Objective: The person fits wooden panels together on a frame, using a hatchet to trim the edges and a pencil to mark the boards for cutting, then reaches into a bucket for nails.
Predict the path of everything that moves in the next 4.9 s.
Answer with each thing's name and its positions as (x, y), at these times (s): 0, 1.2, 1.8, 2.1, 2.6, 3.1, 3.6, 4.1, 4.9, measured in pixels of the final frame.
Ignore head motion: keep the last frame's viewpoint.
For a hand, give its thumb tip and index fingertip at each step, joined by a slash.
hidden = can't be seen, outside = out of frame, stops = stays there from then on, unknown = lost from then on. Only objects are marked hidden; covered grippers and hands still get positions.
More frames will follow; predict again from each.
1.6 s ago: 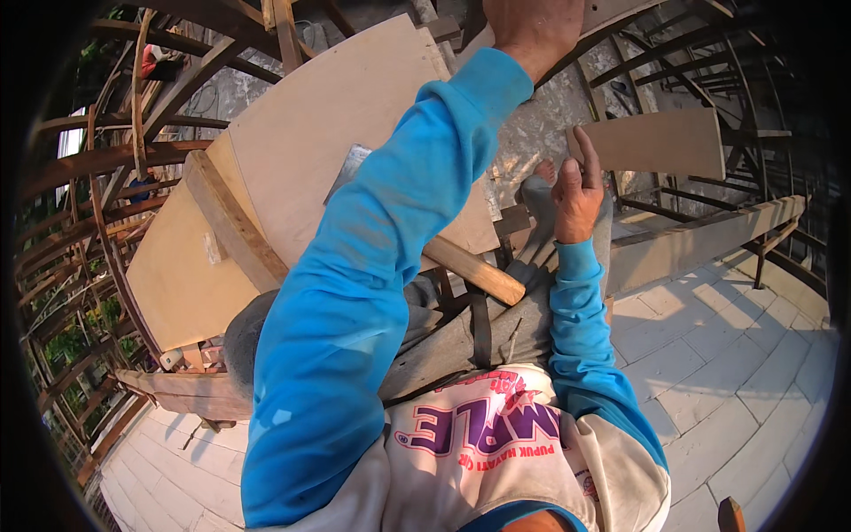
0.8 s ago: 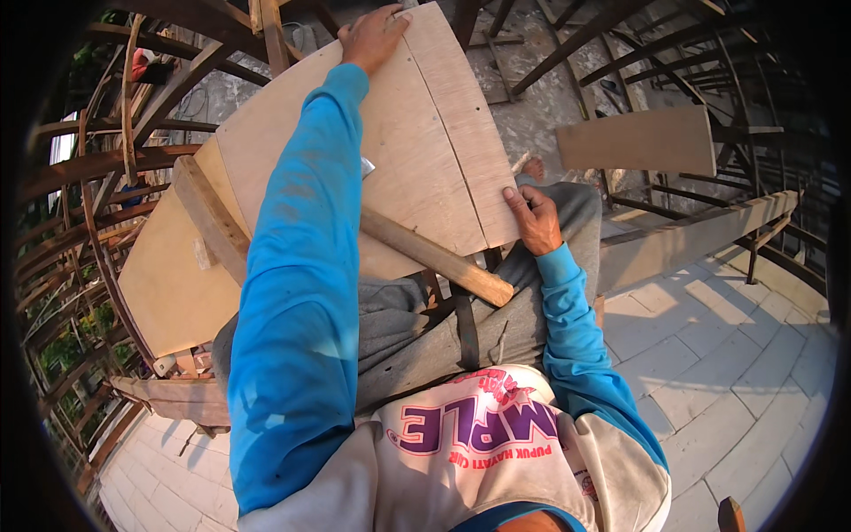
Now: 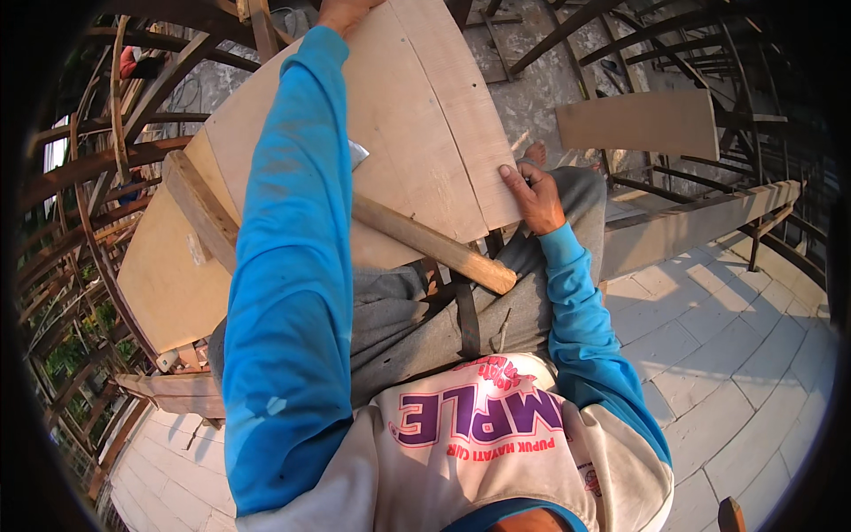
narrow plywood strip: (460, 96) (468, 114) (468, 123) (466, 121) (463, 118) (464, 104) (464, 105) (465, 103) (465, 111)
small steel nail: hidden hidden (534, 162) (513, 158) (478, 168) (484, 165) (477, 162) (473, 165) (479, 160)
left hand: outside (503, 80)/(501, 65) (511, 112)/(490, 106) (513, 118)/(496, 106) (508, 120)/(497, 105) (479, 144)/(486, 137) (467, 162)/(474, 151) stops
right hand: (504, 169)/(510, 186) (501, 172)/(504, 183) (542, 161)/(534, 141) (515, 166)/(514, 161) (487, 176)/(491, 165) (491, 171)/(497, 163) (482, 168)/(490, 159) (478, 177)/(498, 153) (428, 243)/(424, 212)

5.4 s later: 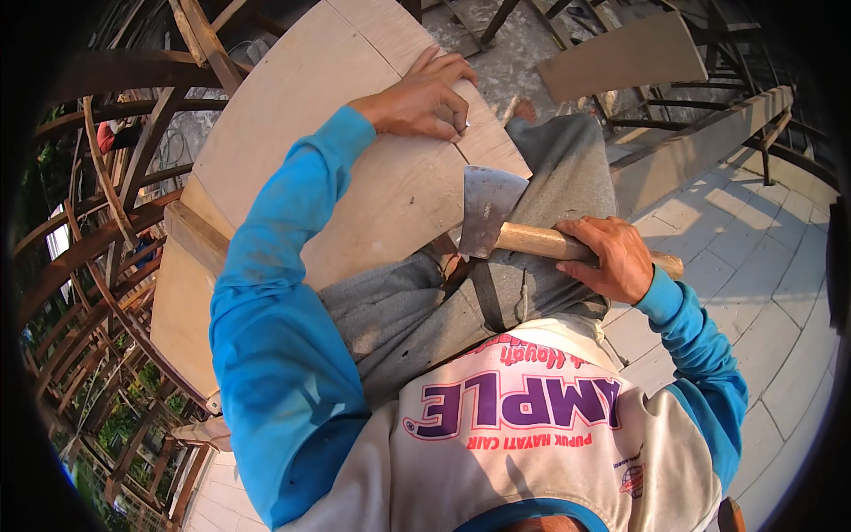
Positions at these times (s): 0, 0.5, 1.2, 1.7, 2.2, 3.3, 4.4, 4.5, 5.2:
narrow plywood strip: (433, 80) (437, 82) (432, 84) (447, 91) (449, 90) (440, 74) stops
hatchet with wooden handle: (548, 242) (540, 165) (532, 174) (562, 205) (568, 207) (566, 245) (557, 177) (574, 169) (547, 214)
left hand: (455, 136)/(455, 128) (458, 134)/(461, 120) (452, 134)/(459, 117) (488, 92)/(474, 90) (490, 93)/(467, 93) (492, 91)/(470, 94) (489, 88)/(477, 90) (495, 85)/(477, 88) (499, 85)/(472, 90)
right hand: (571, 266)/(563, 236) (541, 201)/(549, 162) (537, 212)/(539, 168) (547, 217)/(556, 185) (552, 209)/(550, 185) (559, 232)/(553, 218) (550, 202)/(561, 152) (552, 198)/(570, 148) (535, 229)/(544, 193)

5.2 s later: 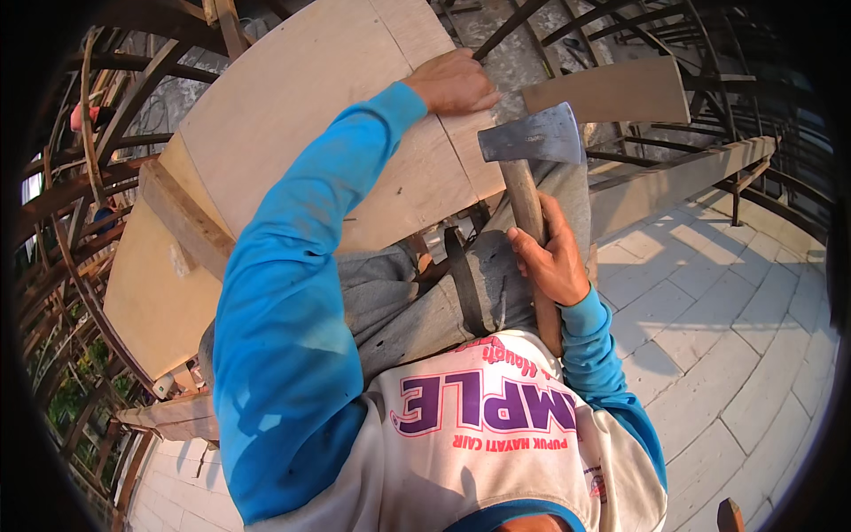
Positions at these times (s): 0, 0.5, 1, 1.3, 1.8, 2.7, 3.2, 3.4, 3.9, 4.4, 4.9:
narrow plywood strip: (444, 80) (437, 88) (440, 96) (441, 89) (436, 84) (457, 94) (318, 190) (247, 206) (193, 256) (196, 259) (213, 285)
hatchet with wooden handle: (532, 219) (520, 177) (500, 187) (499, 191) (484, 197) (502, 188) (512, 189) (519, 180) (524, 175) (515, 178) (516, 180)
left hand: (496, 95)/(468, 96) (487, 98)/(467, 96) (482, 102)/(463, 98) (468, 98)/(447, 99) (468, 101)/(447, 105) (477, 64)/(452, 78) (281, 96)/(287, 147) (211, 138)/(229, 182) (176, 235)/(193, 233) (191, 235)/(203, 236) (215, 235)/(226, 253)
right hand: (517, 234)/(527, 201) (512, 148)/(506, 132) (487, 159)/(474, 147) (486, 159)/(478, 144) (470, 176)/(474, 161) (482, 159)/(476, 150) (494, 149)/(483, 154) (503, 145)/(491, 151) (513, 144)/(498, 152) (504, 140)/(492, 150) (502, 149)/(499, 149)

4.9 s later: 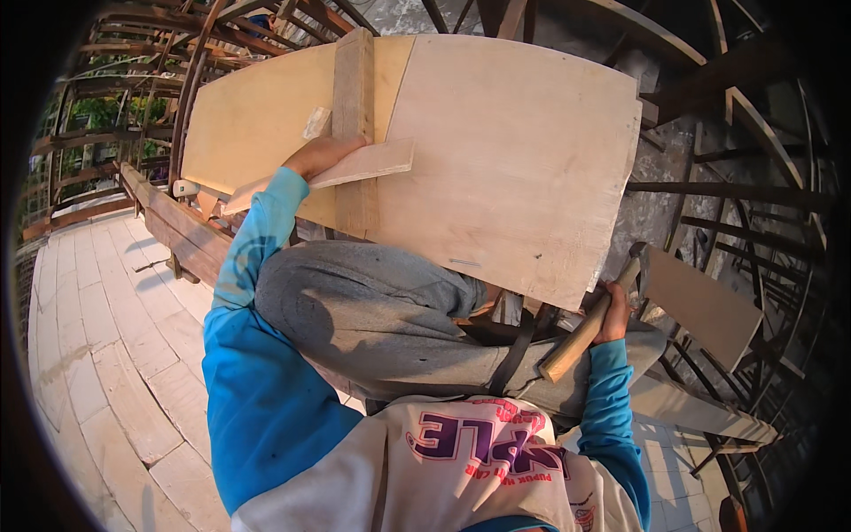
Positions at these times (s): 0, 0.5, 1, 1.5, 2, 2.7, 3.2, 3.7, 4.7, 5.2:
narrow plywood strip: (326, 170) (286, 156) (287, 160) (335, 146) (561, 156) (350, 137) (361, 127) (350, 129) (536, 180) (574, 163)
hatchet with wooden handle: (598, 314) (559, 284) (558, 276) (573, 291) (598, 310) (517, 272) (546, 254) (549, 230) (606, 301) (598, 306)
left hand: (370, 140)/(357, 158) (321, 124)/(306, 141) (314, 113)/(289, 130) (392, 105)/(349, 115) (606, 193)/(588, 158) (387, 152)/(418, 118) (397, 144)/(422, 118) (392, 144)/(413, 115) (578, 206)/(559, 191) (589, 202)/(581, 187)
right hand: (610, 285)/(607, 282) (576, 248)/(564, 247) (576, 238)/(561, 232) (598, 255)/(589, 248) (626, 281)/(629, 276) (540, 281)/(530, 257) (551, 264)/(553, 236) (558, 246)/(561, 230) (606, 277)/(605, 272) (604, 273)/(599, 273)

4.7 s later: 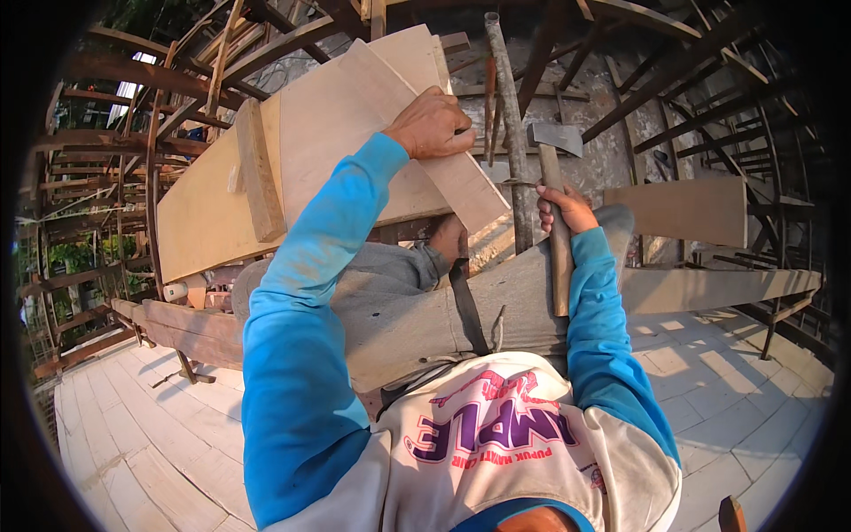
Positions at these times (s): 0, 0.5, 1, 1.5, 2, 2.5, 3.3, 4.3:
narrow plywood strip: (428, 136) (466, 115) (468, 118) (466, 119) (469, 124) stops
hatchet with wooden handle: (556, 213) (554, 224) (519, 204) (515, 204) (516, 207) (515, 206) (514, 209) (521, 210)
small steel nail: (346, 201) (346, 201) (346, 201) (341, 193) (338, 188) (374, 172) (457, 148) (465, 157)
left hand: (471, 137)/(453, 137) (492, 140)/(482, 133) (493, 125)/(484, 121) (474, 103)/(473, 92) (339, 178)/(322, 193) (376, 165)/(376, 163) (452, 153)/(451, 150) (461, 163)/(463, 159)
right hand: (541, 191)/(541, 191) (541, 192)/(539, 196) (496, 182)/(502, 175) (492, 179)/(498, 169) (497, 181)/(501, 170) (498, 181)/(503, 170) (494, 183)/(501, 168) (502, 184)/(509, 173)

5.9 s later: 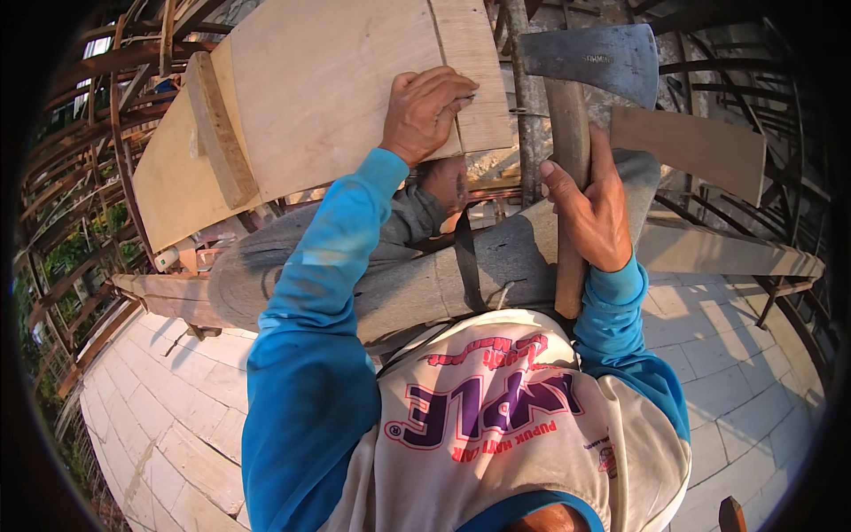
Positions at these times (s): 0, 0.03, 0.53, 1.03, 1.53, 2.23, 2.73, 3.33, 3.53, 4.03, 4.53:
narrow plywood strip: (472, 64) (472, 64) (472, 64) (472, 64) (469, 40) (474, 43) (480, 35) (733, 190) (722, 237) (708, 241) (709, 259)
hatchet with wooden handle: (572, 153) (567, 157) (560, 152) (545, 165) (518, 158) (512, 156) (518, 153) (679, 261) (659, 295) (643, 293) (637, 287)
left hand: (460, 100)/(473, 93) (460, 100)/(473, 93) (459, 98)/(466, 92) (457, 101)/(463, 97) (450, 102)/(451, 94) (442, 102)/(440, 95) (437, 101)/(434, 95) (455, 111)/(457, 105) (458, 111)/(460, 106) (453, 113)/(456, 107) (452, 108)/(454, 101)
right hand: (548, 167)/(564, 133) (544, 173)/(561, 136) (543, 171)/(556, 134) (531, 129)/(537, 119) (497, 131)/(501, 113) (498, 131)/(495, 117) (504, 134)/(505, 114) (690, 239)/(696, 234) (687, 277)/(690, 279) (668, 279)/(671, 282) (663, 272)/(659, 276)

